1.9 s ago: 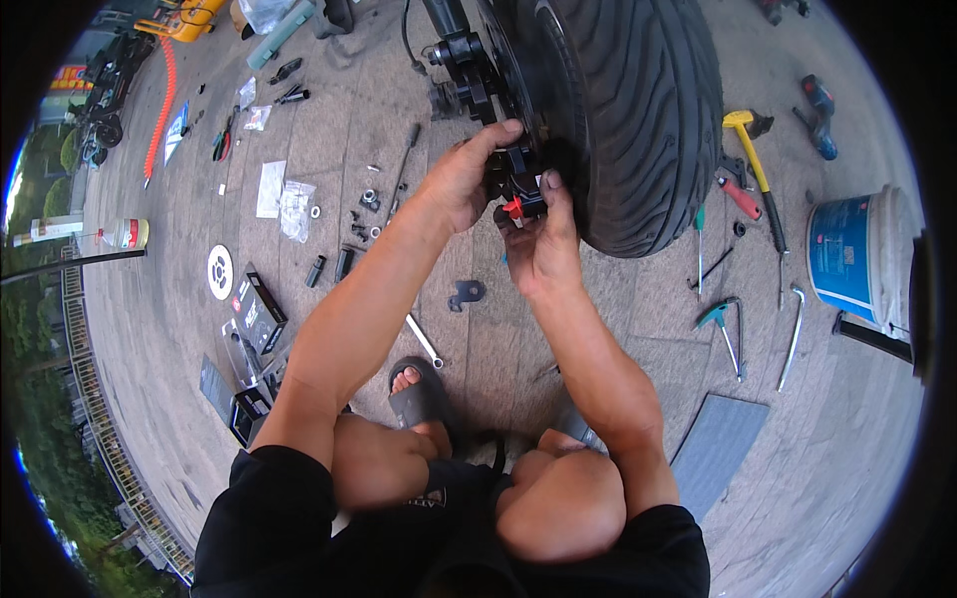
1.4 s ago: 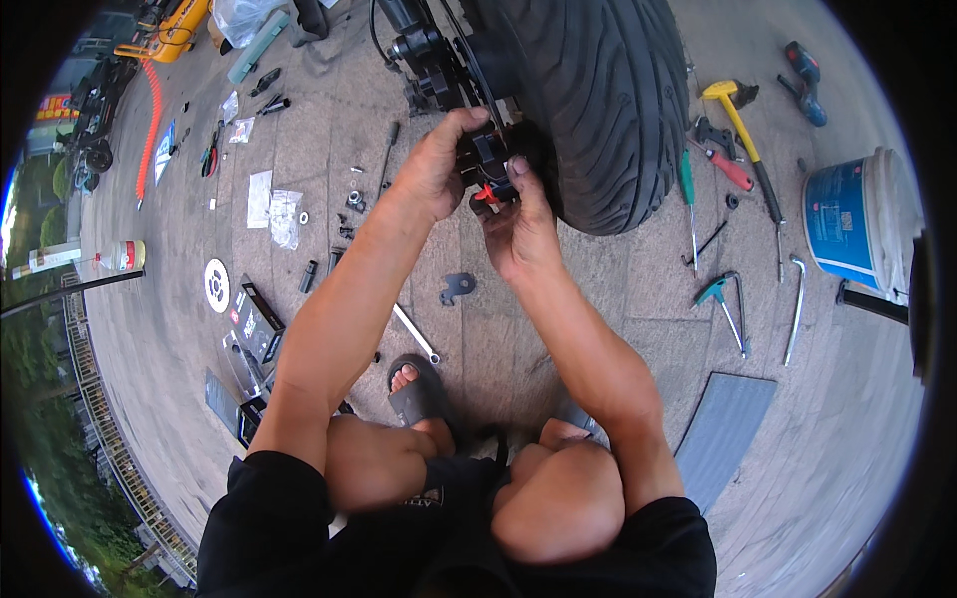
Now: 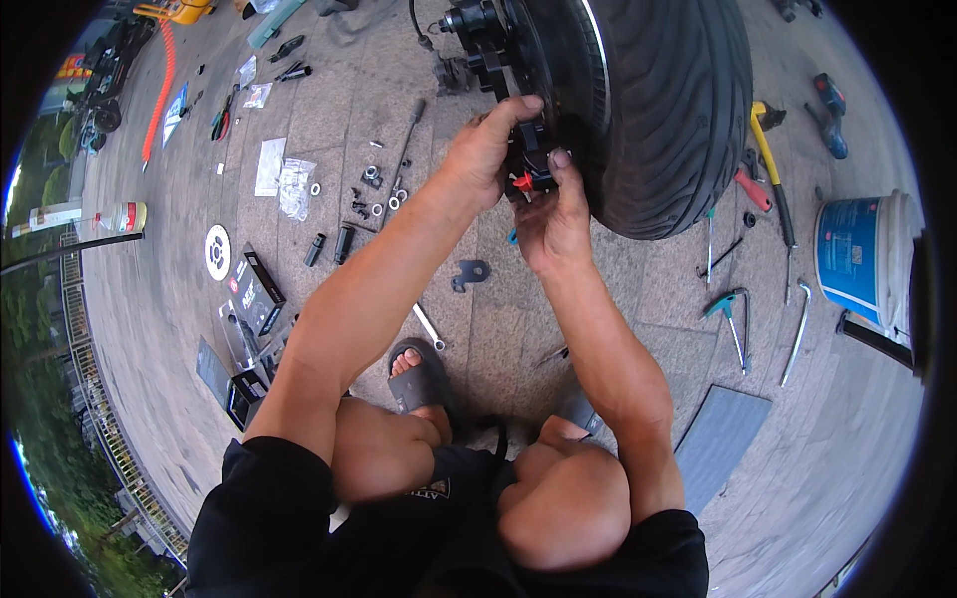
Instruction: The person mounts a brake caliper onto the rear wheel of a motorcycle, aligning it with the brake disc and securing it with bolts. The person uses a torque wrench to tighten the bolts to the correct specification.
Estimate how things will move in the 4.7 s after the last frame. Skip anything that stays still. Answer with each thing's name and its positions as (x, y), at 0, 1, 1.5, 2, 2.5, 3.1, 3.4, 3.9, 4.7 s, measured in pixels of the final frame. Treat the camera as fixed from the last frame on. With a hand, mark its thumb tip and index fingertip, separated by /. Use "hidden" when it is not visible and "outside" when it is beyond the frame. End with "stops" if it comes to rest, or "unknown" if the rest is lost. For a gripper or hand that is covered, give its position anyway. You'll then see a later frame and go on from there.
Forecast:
black brake caliper with red caps: (531, 158) (540, 162) (543, 167) (556, 168) (562, 166) (541, 174) (535, 176) (541, 174) (540, 160)
left hand: (532, 103)/(541, 113) (545, 102)/(551, 116) (548, 105)/(554, 113) (563, 114)/(563, 117) (563, 118)/(559, 121) (542, 130)/(549, 118) (541, 132)/(547, 125) (545, 120)/(548, 119) (538, 107)/(549, 118)
right hand: (558, 156)/(548, 140) (576, 157)/(549, 142) (580, 162)/(555, 139) (590, 158)/(555, 135) (594, 155)/(557, 133) (568, 172)/(551, 142) (568, 176)/(547, 144) (570, 173)/(545, 145) (573, 154)/(547, 135)

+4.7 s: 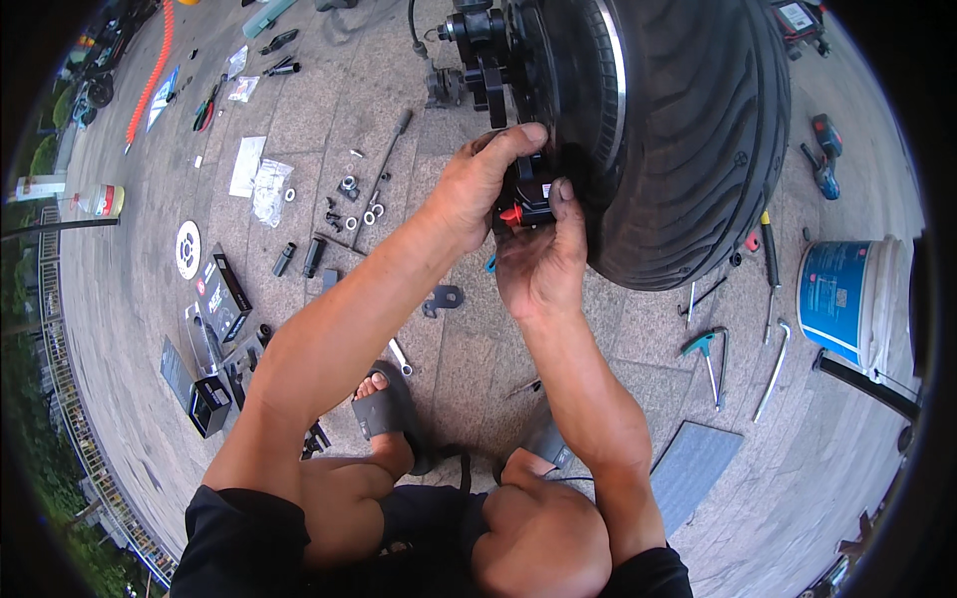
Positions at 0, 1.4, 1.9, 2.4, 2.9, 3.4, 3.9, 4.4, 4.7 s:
left hand: (536, 133)/(545, 145) (525, 125)/(538, 139) (526, 124)/(542, 140) (526, 132)/(533, 141) (529, 135)/(533, 140) (528, 140)/(528, 140) (525, 133)/(534, 141) (530, 141)/(527, 144) (520, 137)/(522, 142)
right hand: (569, 189)/(541, 163) (561, 184)/(540, 162) (542, 186)/(543, 161) (553, 190)/(539, 170) (557, 202)/(546, 181) (558, 209)/(548, 188) (547, 210)/(554, 190) (564, 211)/(551, 184) (539, 204)/(545, 181)

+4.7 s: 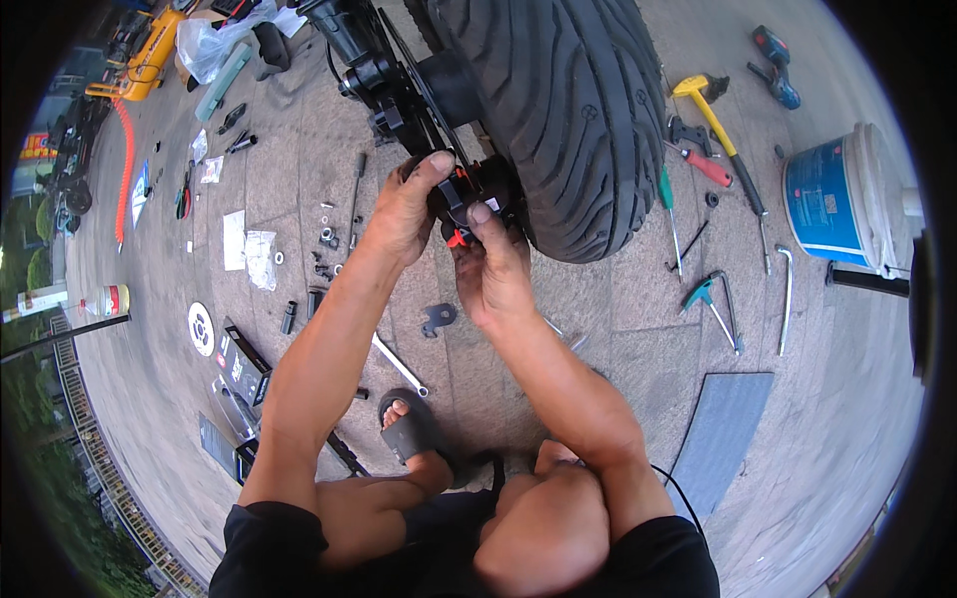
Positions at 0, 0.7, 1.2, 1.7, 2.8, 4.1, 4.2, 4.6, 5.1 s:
black brake caliper with red caps: (467, 205) (467, 208) (463, 202) (460, 199) (462, 202) (516, 208) stops
left hand: (445, 156)/(454, 157) (429, 146)/(453, 156) (433, 144)/(456, 154) (434, 141)/(455, 153) (439, 150)/(455, 156) (475, 168)/(496, 155) (477, 171)/(498, 156) stops
right hand: (478, 210)/(483, 186) (486, 210)/(484, 185) (471, 208)/(480, 179) (467, 204)/(481, 183) (475, 207)/(489, 183) (549, 198)/(523, 167) (550, 198)/(523, 169) (537, 198)/(512, 166) (540, 200)/(509, 169)

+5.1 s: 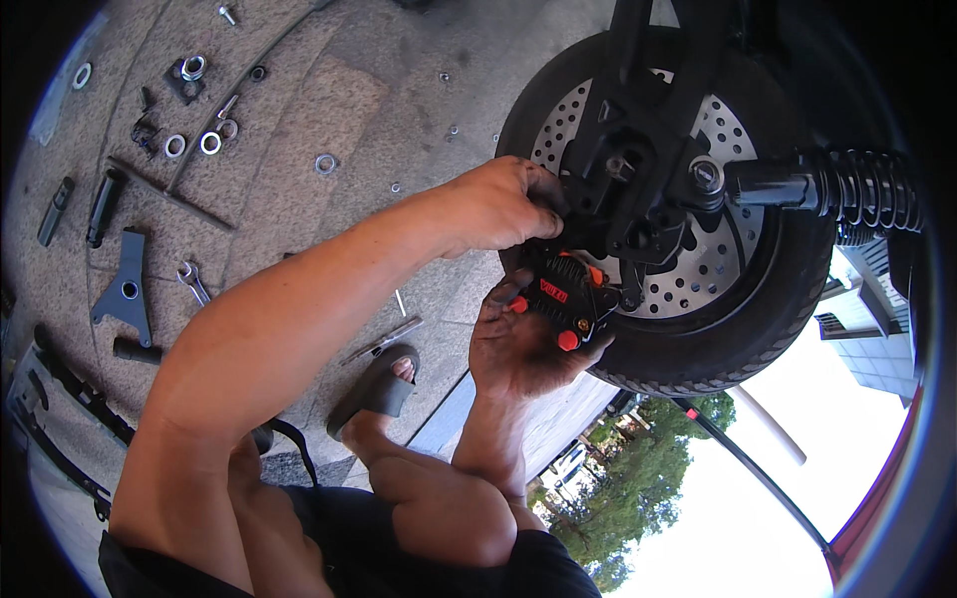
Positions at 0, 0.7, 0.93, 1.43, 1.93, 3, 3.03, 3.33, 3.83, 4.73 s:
black brake caliper with red caps: (565, 298) (584, 301) (581, 300) (572, 306) (561, 287) (542, 255) (542, 253) (543, 252) (550, 258) (546, 247)
left hand: (558, 231)/(561, 215) (557, 230)/(554, 208) (559, 231)/(561, 221) (628, 279)/(602, 233) (628, 254)/(605, 227) (596, 210)/(565, 182) (594, 209)/(564, 182) (600, 209)/(570, 188) (609, 220)/(582, 198) (616, 221)/(585, 192)
right hand: (616, 340)/(581, 256) (631, 343)/(590, 257) (632, 343)/(589, 256) (618, 338)/(584, 264) (601, 316)/(564, 247) (568, 289)/(556, 229) (568, 288)/(555, 227) (569, 284)/(556, 221) (575, 289)/(564, 229) (575, 275)/(553, 221)

